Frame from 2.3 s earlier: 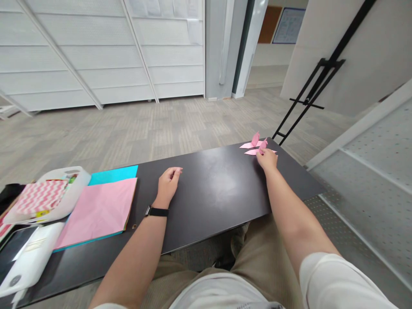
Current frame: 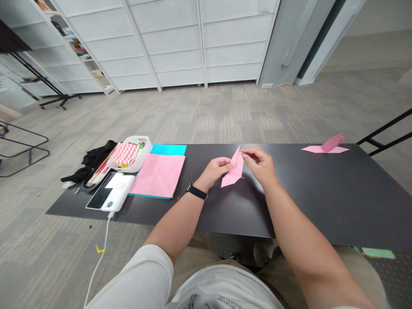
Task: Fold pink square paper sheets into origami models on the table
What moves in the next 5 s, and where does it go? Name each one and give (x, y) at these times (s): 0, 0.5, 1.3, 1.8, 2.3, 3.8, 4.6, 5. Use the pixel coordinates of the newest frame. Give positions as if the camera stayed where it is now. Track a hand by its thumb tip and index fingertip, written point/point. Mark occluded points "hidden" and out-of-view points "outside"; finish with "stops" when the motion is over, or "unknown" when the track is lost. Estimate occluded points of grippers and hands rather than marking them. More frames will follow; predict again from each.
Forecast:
pink origami paper sheet (crane): (234, 168) (237, 171) (235, 164) (229, 155) (230, 155) (232, 155) (231, 156) (236, 165)
left hand: (236, 165)/(233, 167) (238, 167)/(232, 169) (233, 164)/(231, 163) (228, 158)/(224, 154) (230, 161)/(226, 158) (232, 161)/(231, 161) (228, 160)/(228, 162) (230, 163)/(232, 164)
right hand: (243, 155)/(240, 153) (247, 152)/(243, 154) (243, 155)/(242, 148) (231, 163)/(232, 166) (236, 161)/(235, 163) stops

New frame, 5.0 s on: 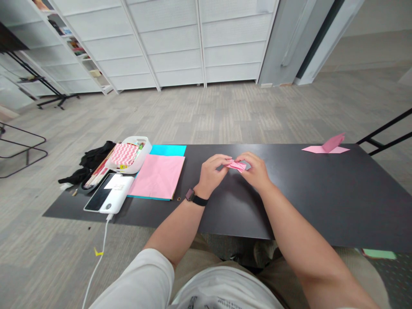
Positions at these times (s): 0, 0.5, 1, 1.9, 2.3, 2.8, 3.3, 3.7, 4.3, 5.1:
pink origami paper sheet (crane): (237, 166) (241, 166) (240, 166) (236, 167) (234, 166) (232, 164) (231, 162) (230, 159) stops
right hand: (236, 164)/(235, 165) (238, 163)/(237, 162) (236, 165)/(236, 164) (239, 163)/(234, 163) (239, 165)/(231, 158) (245, 169)/(237, 165) (243, 164)/(237, 162) (235, 161)/(238, 163) stops

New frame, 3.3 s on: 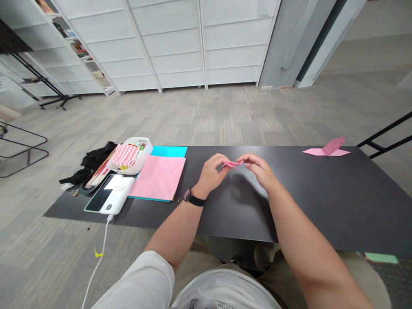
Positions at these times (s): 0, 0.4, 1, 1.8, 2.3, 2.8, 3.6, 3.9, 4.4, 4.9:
left hand: (231, 166)/(232, 167) (231, 165)/(229, 165) (230, 164)/(226, 169) (230, 164)/(227, 167) (231, 165)/(227, 168) (231, 163)/(225, 152) (231, 163)/(229, 157) (227, 161)/(231, 163) (229, 164)/(229, 154) (229, 165)/(231, 154)
right hand: (244, 165)/(238, 164) (236, 163)/(239, 165) (234, 164)/(235, 164) (237, 164)/(234, 160) (238, 162)/(235, 162) (237, 162)/(238, 155) (238, 164)/(240, 159) (241, 163)/(240, 163) (237, 163)/(238, 155) (237, 162)/(240, 156)

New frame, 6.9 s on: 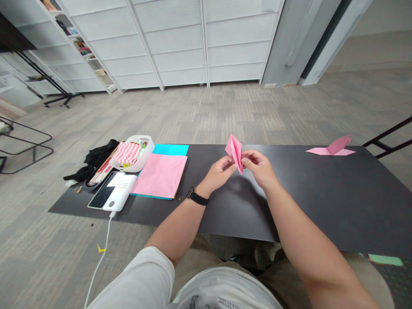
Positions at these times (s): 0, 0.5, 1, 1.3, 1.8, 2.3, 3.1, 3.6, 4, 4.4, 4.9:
pink origami paper sheet (crane): (235, 152) (237, 153) (238, 153) (239, 154) (242, 156) (242, 158) (230, 166) (229, 160) (232, 161) (241, 154) (235, 188)
left hand: (239, 165)/(237, 166) (241, 169)/(236, 166) (239, 168)/(235, 165) (237, 167)/(234, 166) (216, 153)/(215, 155) (225, 158)/(219, 149) (210, 151)/(211, 156) (206, 148)/(207, 153) (209, 148)/(209, 153) (213, 153)/(215, 150) (211, 173)/(215, 170)
right hand: (241, 160)/(242, 157) (242, 157)/(243, 157) (243, 157)/(245, 156) (244, 156)/(245, 156) (265, 149)/(265, 147) (262, 152)/(261, 151) (250, 164)/(249, 154) (246, 161)/(245, 157) (252, 158)/(254, 161) (264, 152)/(262, 151) (254, 186)/(250, 184)

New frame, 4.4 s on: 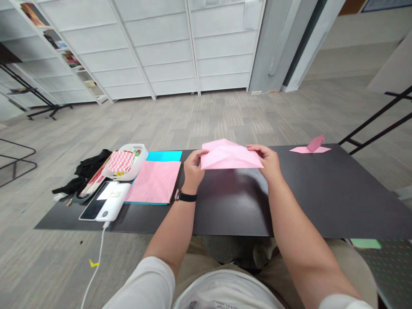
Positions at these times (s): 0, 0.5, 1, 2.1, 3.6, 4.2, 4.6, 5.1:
pink origami paper sheet (crane): (230, 156) (227, 188) (231, 199) (229, 186) (229, 182) (229, 183) (228, 182) (224, 182)
left hand: (204, 157)/(206, 153) (204, 176)/(207, 173) (232, 201)/(231, 185) (228, 183)/(226, 170) (232, 193)/(227, 176) (232, 194)/(228, 177) (233, 194)/(228, 177) (215, 191)/(212, 175)
right hand: (250, 153)/(248, 152) (244, 185)/(240, 183) (247, 200)/(244, 199) (232, 185)/(231, 172) (234, 180)/(233, 169) (258, 181)/(256, 168) (241, 189)/(239, 177) (240, 189)/(237, 177)

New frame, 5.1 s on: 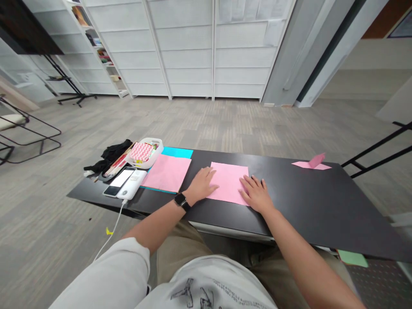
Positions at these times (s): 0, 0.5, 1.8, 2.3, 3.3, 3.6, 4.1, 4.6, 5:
pink origami paper sheet (crane): (228, 182) (229, 183) (172, 176) (170, 172) stops
pink origami crane: (313, 163) (313, 163) (313, 163) (313, 163) (313, 163) (313, 163) (313, 163) (312, 162) (291, 156)
left hand: (219, 188)/(218, 174) (232, 201)/(231, 200) (154, 183)/(149, 176) (156, 183)/(148, 177) (171, 183)/(169, 173) (171, 180)/(170, 170) (222, 171)/(223, 164) stops
right hand: (241, 190)/(240, 179) (247, 186)/(245, 175) (258, 182)/(262, 174) (257, 183)/(261, 174) (257, 183)/(255, 179) (257, 182)/(255, 179) (274, 180)/(271, 176) (311, 165)/(310, 161) (289, 163)/(288, 156)

